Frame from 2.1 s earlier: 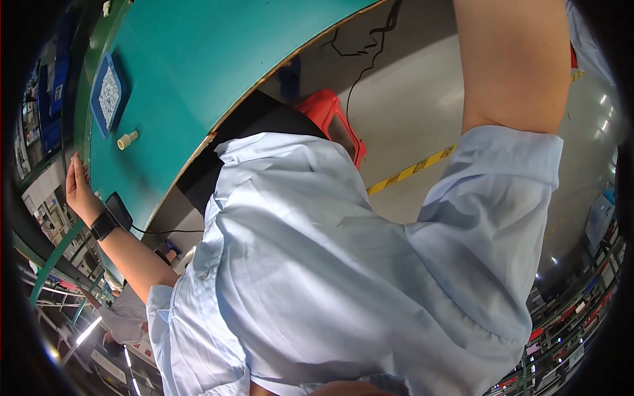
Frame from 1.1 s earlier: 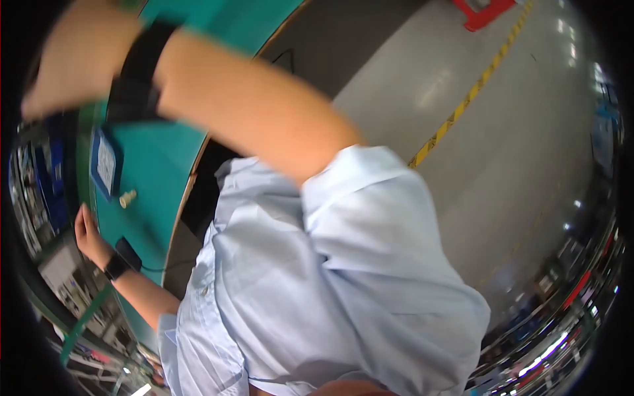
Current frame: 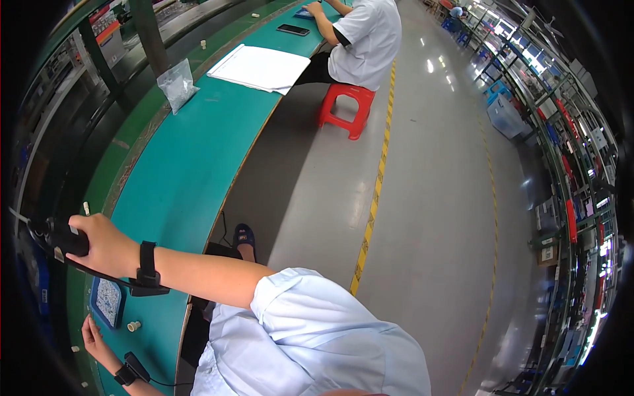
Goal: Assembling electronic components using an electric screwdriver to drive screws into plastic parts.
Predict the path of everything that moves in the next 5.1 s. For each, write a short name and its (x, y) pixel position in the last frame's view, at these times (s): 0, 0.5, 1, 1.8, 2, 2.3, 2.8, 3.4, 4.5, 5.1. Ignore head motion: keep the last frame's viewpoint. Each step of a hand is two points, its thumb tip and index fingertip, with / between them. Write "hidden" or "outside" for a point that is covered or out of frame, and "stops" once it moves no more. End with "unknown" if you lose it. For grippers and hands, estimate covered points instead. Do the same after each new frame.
black and orange electric screwdriver: (67, 239) (83, 213) (82, 239) (79, 331) (82, 338) (80, 335) (80, 332) (80, 331) (84, 341) (56, 293)
right hand: (74, 256)/(80, 241) (79, 231)/(79, 226) (70, 246)/(67, 240) (64, 326)/(61, 316) (66, 333)/(64, 323) (67, 333)/(65, 318) (70, 326)/(72, 323) (69, 331)/(68, 320) (81, 345)/(82, 335) unknown

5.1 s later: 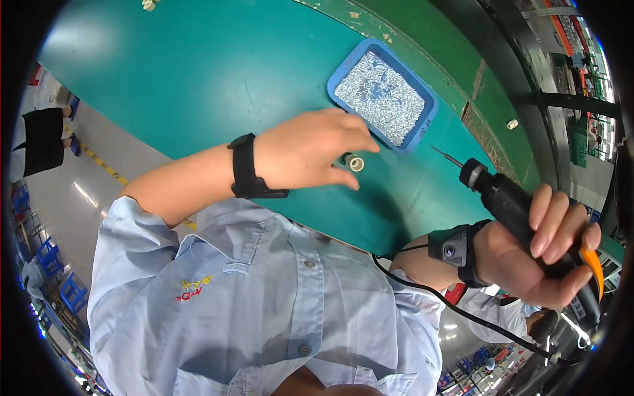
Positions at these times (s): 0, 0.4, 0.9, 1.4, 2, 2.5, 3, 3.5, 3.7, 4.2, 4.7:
black and orange electric screwdriver: (535, 233) (533, 213) (522, 215) (496, 251) (483, 224) (464, 211) (449, 203) (511, 249) (540, 241) (554, 229) (553, 245)
small cream plastic cylinder: (355, 163) (355, 163) (355, 163) (355, 163) (356, 157) (357, 161) (353, 160) (354, 130) outside (380, 1) (417, 34)
small cream plastic cylinder: hidden hidden hidden hidden hidden hidden hidden outside outside (412, 0) (376, 155)
left hand: (356, 162)/(371, 149) (378, 108)/(380, 103) (388, 117)/(394, 111) (368, 167)/(369, 157) (354, 170)/(361, 154) (350, 169)/(363, 155) (353, 169)/(363, 156) (359, 144)/(369, 122) (363, 2)/outside (412, 7)/outside (372, 157)/(387, 146)
right hand: (579, 281)/(584, 243) (574, 241)/(578, 193) (566, 248)/(569, 201) (538, 305)/(545, 255) (513, 235)/(504, 177) (476, 204)/(464, 162) (458, 195)/(448, 164) (537, 302)/(546, 247) (574, 283)/(581, 240) (576, 261)/(580, 226) (576, 273)/(583, 234)

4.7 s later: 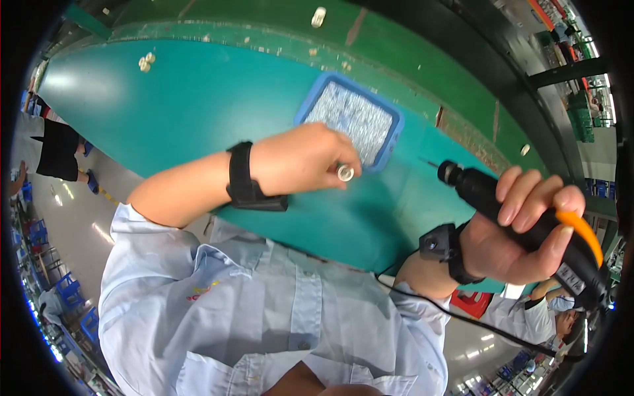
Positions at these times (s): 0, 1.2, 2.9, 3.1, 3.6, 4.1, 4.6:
black and orange electric screwdriver: (525, 220) (470, 185) (406, 241) (389, 230) (376, 214) (431, 227) (476, 223)
small cream plastic cylinder: (345, 173) (328, 190) (328, 190) (332, 191) (330, 192) (318, 188) (318, 188)
left hand: (342, 176)/(355, 164) (350, 121)/(349, 113) (336, 198)/(339, 184) (332, 203)/(338, 189) (334, 202)/(338, 189) (333, 196)/(341, 175) (350, 129)/(348, 127)
right hand: (566, 244)/(563, 194) (510, 176)/(489, 135) (449, 270)/(432, 212) (400, 247)/(399, 193) (367, 207)/(371, 183) (485, 261)/(469, 190) (500, 212)/(488, 184)

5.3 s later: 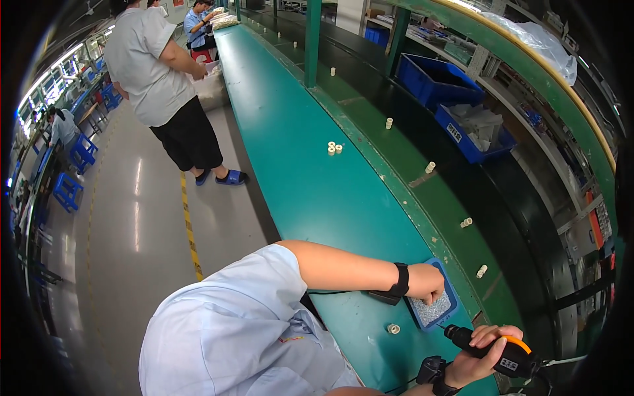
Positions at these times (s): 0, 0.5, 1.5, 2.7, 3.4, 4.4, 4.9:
black and orange electric screwdriver: (492, 350) (495, 338) (495, 334) (490, 330) (483, 328) (473, 308) (464, 306)
small cream plastic cylinder: (393, 329) (393, 329) (393, 329) (393, 329) (393, 329) (411, 306) (411, 304)
left hand: (427, 304)/(428, 301) (414, 300)/(421, 296) (422, 299)/(427, 296) (422, 310)/(427, 306) (417, 316)/(423, 309) (401, 315)/(412, 309) (400, 315)/(410, 308)
right hand: (505, 337)/(504, 330) (503, 327)/(502, 318) (503, 318)/(501, 308) (509, 328)/(506, 313) (503, 331)/(501, 310) (469, 291)/(467, 285) (459, 290)/(459, 287)

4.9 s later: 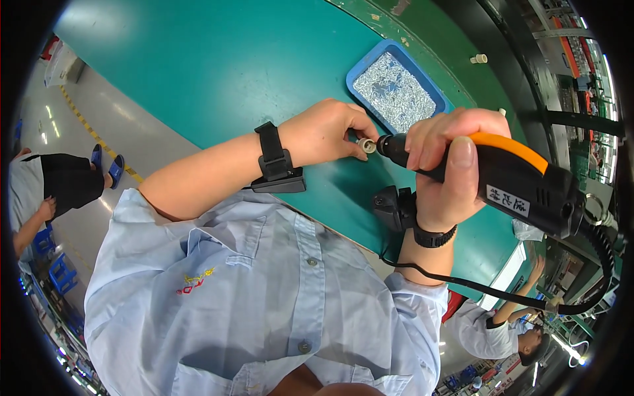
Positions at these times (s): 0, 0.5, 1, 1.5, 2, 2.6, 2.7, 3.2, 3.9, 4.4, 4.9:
black and orange electric screwdriver: (477, 168) (474, 155) (546, 256) (545, 241) (545, 228) (532, 212) (533, 211) (540, 197) (510, 175) (510, 161) (509, 173)
small cream plastic cylinder: (368, 146) (366, 146) outside outside outside stops
small cream plastic cylinder: hidden hidden hidden outside (391, 110) (358, 150) stops
left hand: (361, 156)/(372, 140) (364, 151)/(374, 137) outside outside (371, 112)/(380, 96) (357, 160)/(372, 145) (370, 143)/(382, 123) (392, 102)/(394, 96) (413, 103)/(413, 98) (411, 107)/(412, 101) (387, 120)/(388, 114)
right hand: (462, 132)/(454, 117) (465, 121)/(459, 111) (559, 294)/(563, 247) unknown

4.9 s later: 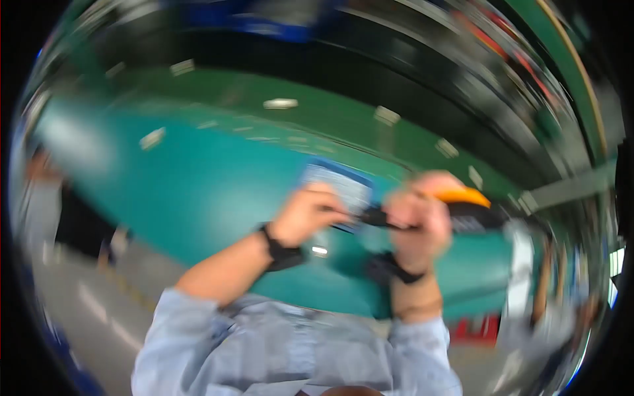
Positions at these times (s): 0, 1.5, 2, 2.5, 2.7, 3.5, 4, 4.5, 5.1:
black and orange electric screwdriver: (436, 215) (450, 179) (416, 223) (376, 227) (371, 226) (418, 226) (453, 204) (433, 151) (386, 109)
small cream plastic cylinder: (319, 250) (319, 250) (330, 240) (336, 239) (340, 240) (346, 240) (341, 230) stops
left hand: (342, 220)/(341, 215) (316, 259)/(323, 228) (332, 257)/(335, 236) (334, 247)/(334, 237) (335, 249)/(336, 238) (336, 253)/(340, 238) (344, 205)/(343, 196) (342, 182)/(344, 180) (310, 158)/(316, 156)
right hand: (418, 202)/(403, 210) (430, 172)/(424, 168) (456, 201)/(426, 186) (378, 217)/(373, 198) (366, 216)/(367, 200) (462, 217)/(436, 195) (476, 188)/(458, 170) (432, 121)/(422, 118) (380, 79)/(378, 78)

